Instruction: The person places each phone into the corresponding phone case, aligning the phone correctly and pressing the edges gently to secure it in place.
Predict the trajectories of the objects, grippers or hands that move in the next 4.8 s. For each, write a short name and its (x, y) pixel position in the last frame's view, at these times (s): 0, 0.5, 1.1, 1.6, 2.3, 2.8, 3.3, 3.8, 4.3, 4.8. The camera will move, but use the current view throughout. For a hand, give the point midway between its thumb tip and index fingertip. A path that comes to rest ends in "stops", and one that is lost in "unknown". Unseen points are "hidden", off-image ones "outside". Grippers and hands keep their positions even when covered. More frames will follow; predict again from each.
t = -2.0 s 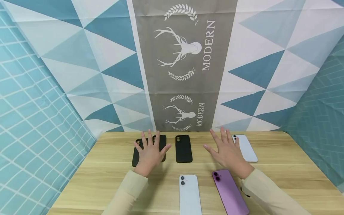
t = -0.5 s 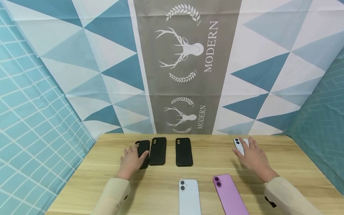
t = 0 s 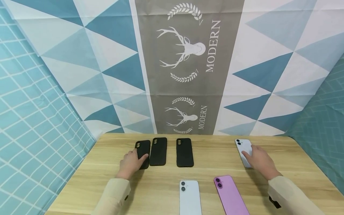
black phone case: (141, 154) (142, 154) (143, 153) (142, 152) (142, 154) (144, 155) (144, 155) (146, 153) (150, 151) (153, 151)
left hand: (137, 154) (138, 157) (138, 159) (135, 158) (129, 159) (129, 159) (130, 160) (132, 159) (136, 156) (139, 156)
right hand: (247, 151) (250, 157) (247, 160) (247, 157) (257, 155) (257, 154) (255, 151) (256, 152) (254, 152) (248, 150)

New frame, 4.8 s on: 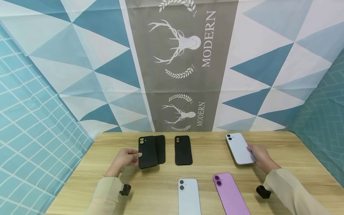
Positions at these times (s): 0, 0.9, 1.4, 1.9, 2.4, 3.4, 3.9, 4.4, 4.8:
black phone case: (148, 152) (152, 152) (152, 151) (153, 151) (156, 151) (159, 151) (161, 150) (162, 150) (164, 150)
white phone: (240, 149) (235, 148) (234, 148) (234, 148) (233, 148) (230, 148) (228, 148) (226, 147) (224, 148)
left hand: (136, 155) (140, 155) (140, 154) (142, 154) (144, 153) (147, 153) (148, 153) (150, 152) (152, 152)
right hand: (248, 147) (243, 147) (241, 146) (241, 146) (239, 147) (236, 147) (233, 147) (232, 147) (230, 148)

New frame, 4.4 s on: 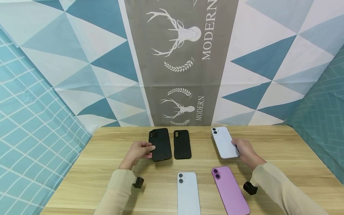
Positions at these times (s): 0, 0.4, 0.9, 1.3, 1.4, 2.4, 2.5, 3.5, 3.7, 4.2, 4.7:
black phone case: (161, 145) (163, 145) (165, 145) (166, 145) (167, 144) (170, 144) (171, 144) (177, 144) (178, 144) (181, 144) (184, 144)
white phone: (225, 142) (223, 142) (223, 143) (221, 143) (220, 142) (218, 143) (218, 143) (216, 144) (215, 145) stops
left hand: (149, 147) (151, 147) (154, 147) (155, 147) (155, 147) (159, 147) (160, 147) (166, 147) (168, 147) (171, 147) (173, 147)
right hand: (231, 142) (229, 142) (229, 142) (227, 142) (226, 142) (224, 143) (224, 143) (221, 144) (220, 144) stops

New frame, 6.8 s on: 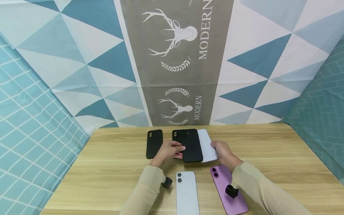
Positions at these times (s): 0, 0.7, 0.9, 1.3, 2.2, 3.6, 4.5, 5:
black phone case: (191, 146) (195, 145) (196, 145) (198, 145) (201, 145) (203, 145) stops
left hand: (181, 147) (184, 148) (185, 148) (187, 149) (191, 149) (194, 151) (188, 143) (182, 138)

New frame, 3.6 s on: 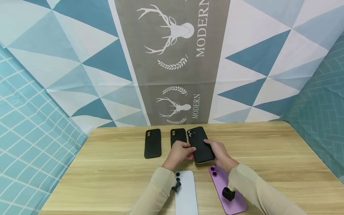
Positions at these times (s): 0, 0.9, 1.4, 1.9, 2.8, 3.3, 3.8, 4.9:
black phone case: (201, 145) (201, 145) (200, 147) (198, 150) (196, 152) (188, 138) (184, 134) (186, 135)
white phone: (202, 145) (201, 145) (200, 148) (198, 150) (196, 152) (188, 139) (184, 135) (186, 136)
left hand: (192, 151) (186, 142) (180, 138) (180, 143) (177, 146) (168, 139) (165, 137) (166, 138)
right hand: (202, 142) (202, 143) (201, 143) (199, 143) (194, 144) (201, 135) (201, 142) (198, 144)

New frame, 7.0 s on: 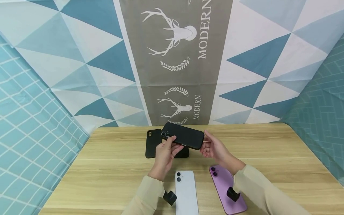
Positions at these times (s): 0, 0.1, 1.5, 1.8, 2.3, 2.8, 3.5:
black phone case: (183, 136) (184, 137) (203, 155) (202, 152) (200, 143) (201, 136) (196, 132)
white phone: (183, 136) (184, 138) (203, 155) (202, 152) (200, 143) (201, 136) (197, 135)
left hand: (173, 139) (174, 139) (191, 151) (192, 150) (191, 148) (192, 149) (181, 138)
right hand: (201, 137) (200, 136) (193, 142) (197, 139) (205, 131) (210, 128) (208, 131)

